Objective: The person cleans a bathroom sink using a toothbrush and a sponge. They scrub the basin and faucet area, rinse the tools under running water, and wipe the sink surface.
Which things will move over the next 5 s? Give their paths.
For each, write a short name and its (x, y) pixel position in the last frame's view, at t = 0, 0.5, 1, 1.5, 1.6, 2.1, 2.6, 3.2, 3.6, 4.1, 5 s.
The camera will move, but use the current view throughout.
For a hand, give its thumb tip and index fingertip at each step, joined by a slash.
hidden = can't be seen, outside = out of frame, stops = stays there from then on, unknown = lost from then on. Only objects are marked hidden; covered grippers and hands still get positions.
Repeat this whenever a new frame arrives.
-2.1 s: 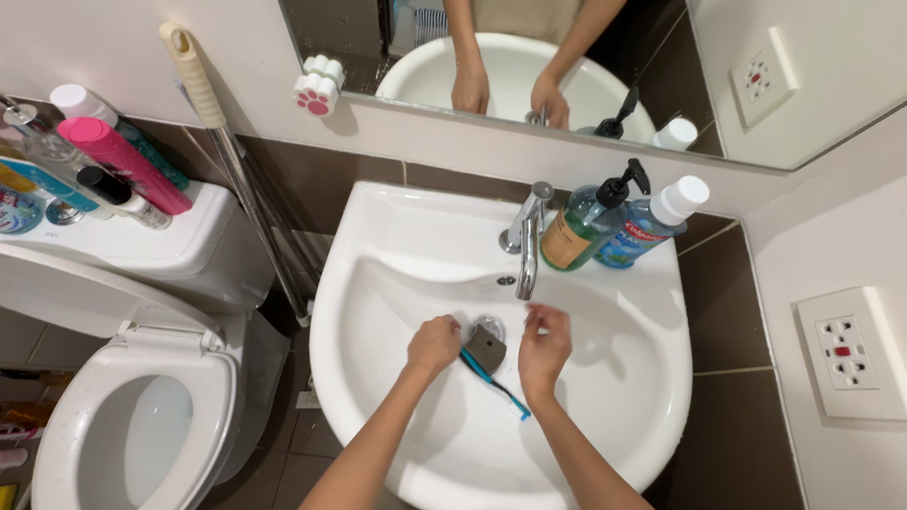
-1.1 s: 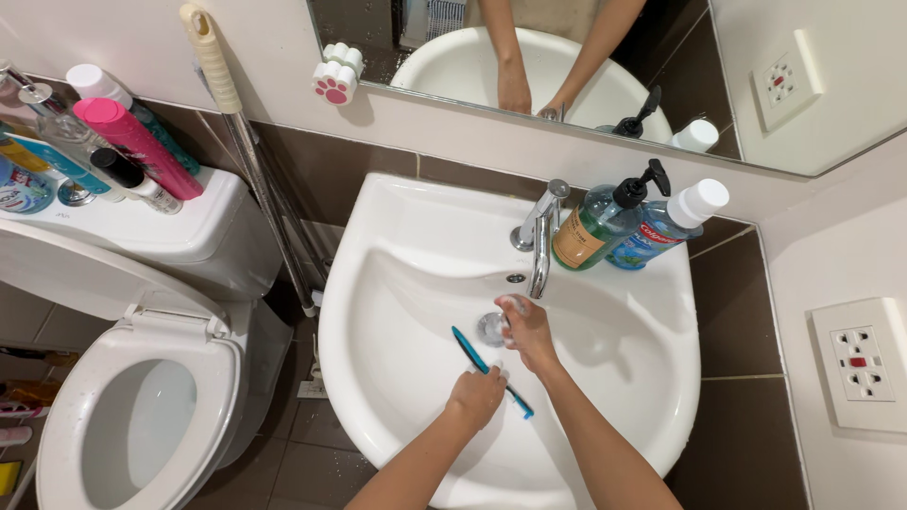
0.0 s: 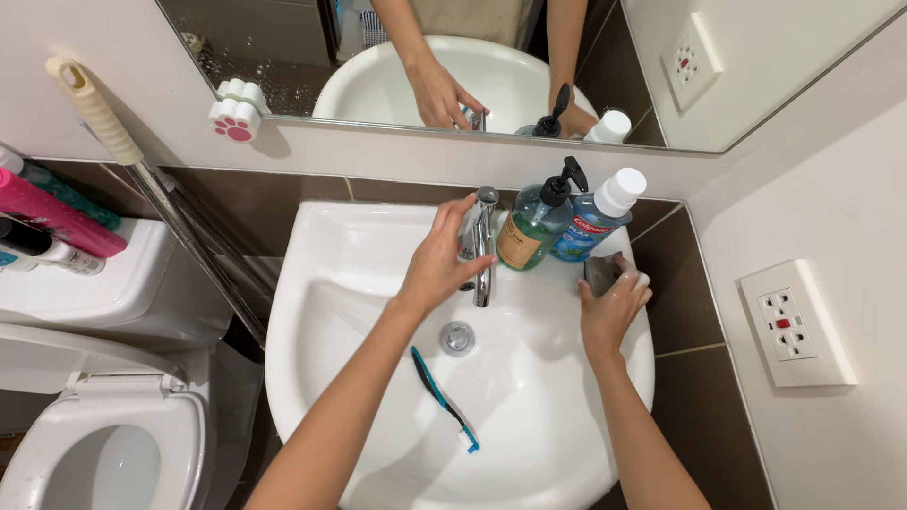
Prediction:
teal and black toothbrush: (442, 399) (442, 399) (442, 399) (442, 399) (442, 399) (391, 344) (474, 362) (633, 276) (502, 359) (608, 319) (607, 246)
left hand: (494, 263)/(471, 199) (503, 244)/(483, 182) (422, 256)/(421, 246) (421, 326)/(431, 316) (431, 358)/(436, 339) (406, 345)/(406, 340) (471, 342)/(485, 345) (474, 323)/(487, 323) (447, 337)/(459, 331) (475, 330)/(482, 330) (472, 332)/(485, 331)
right hand: (577, 280)/(618, 255) (452, 316)/(461, 319) (461, 296)/(446, 319) (449, 311)/(446, 328) (460, 293)/(447, 313) (462, 336)/(452, 337) (482, 366)/(483, 345) (619, 320)/(628, 301) (520, 375)/(511, 371) (611, 348)/(616, 323) (619, 249)/(625, 243)

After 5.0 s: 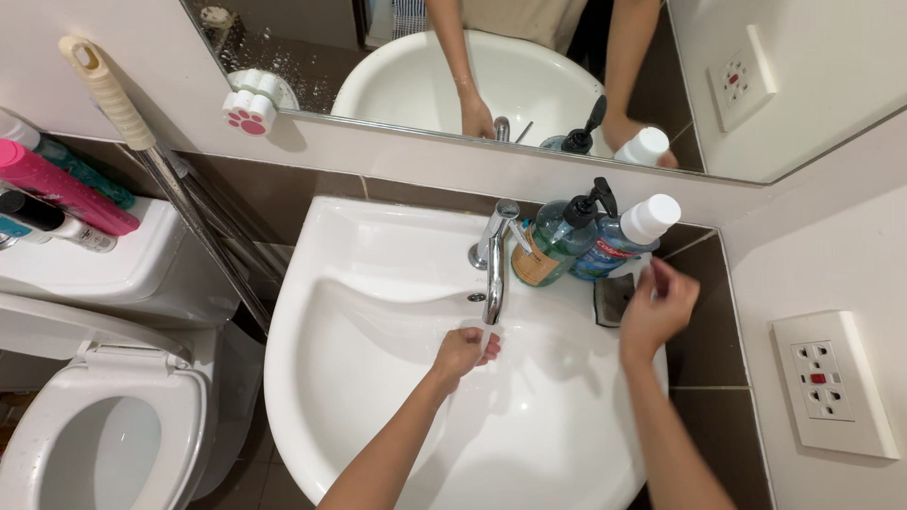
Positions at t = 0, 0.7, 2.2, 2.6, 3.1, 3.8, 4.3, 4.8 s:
chrome faucet lever: (517, 234) (517, 234) (517, 234) (517, 234) (505, 242) (493, 243) stops
left hand: (481, 344)/(494, 344) (393, 255)/(344, 222) (446, 342)/(475, 360) (438, 360)/(435, 352) (411, 382)/(405, 365) (437, 447)/(456, 409) (437, 455)/(445, 434) (411, 373)/(380, 400)
right hand: (646, 275)/(654, 269) (471, 322)/(456, 321) (472, 333)/(476, 348) (470, 343)/(464, 332) (518, 269)/(511, 254) (449, 389)/(443, 391) (475, 382)/(478, 394) (564, 360)/(563, 420)

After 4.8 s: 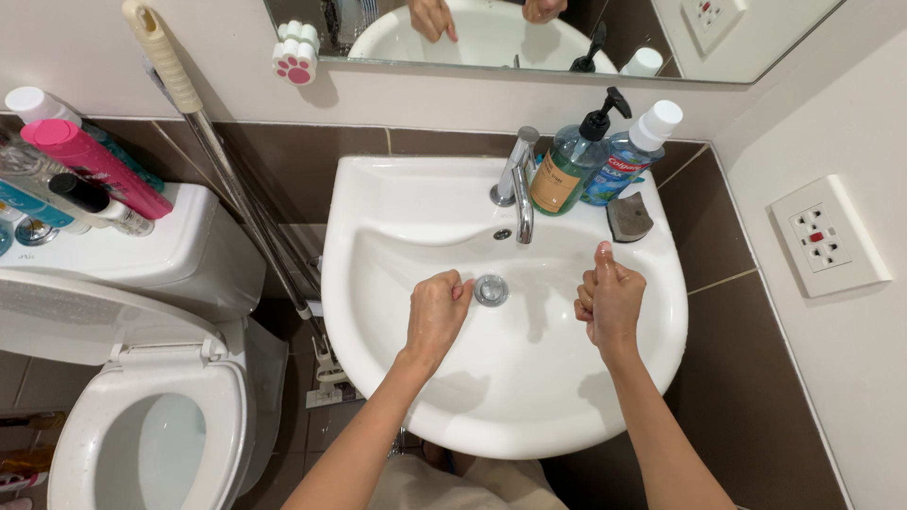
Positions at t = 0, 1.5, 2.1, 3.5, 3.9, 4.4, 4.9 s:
left hand: (470, 282)/(448, 306) (441, 310)/(445, 309) (431, 352)/(436, 349) (439, 349)/(442, 352) (442, 346)/(424, 310) (454, 342)/(436, 303) (480, 367)/(455, 323)
right hand: (604, 238)/(611, 286) (640, 277)/(657, 282) (582, 336)/(590, 336) (615, 304)/(621, 310) (598, 318)/(614, 299) (555, 347)/(563, 319) (543, 358)/(556, 323)

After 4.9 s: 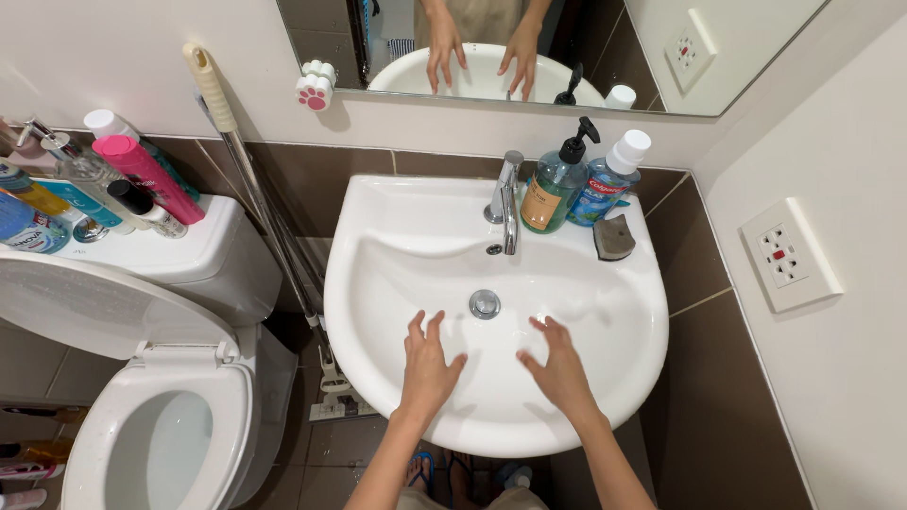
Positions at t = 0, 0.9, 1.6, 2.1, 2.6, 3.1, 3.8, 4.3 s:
left hand: (461, 358)/(439, 315) (446, 360)/(443, 350) (459, 362)/(426, 315) (437, 305)/(433, 280) (408, 298)/(413, 270) (409, 302)/(417, 273) (417, 301)/(423, 274) (418, 300)/(424, 274)
right hand: (521, 353)/(534, 321) (530, 360)/(541, 364) (497, 364)/(521, 321) (567, 306)/(552, 286) (561, 297)/(546, 275) (554, 297)/(540, 277) stops

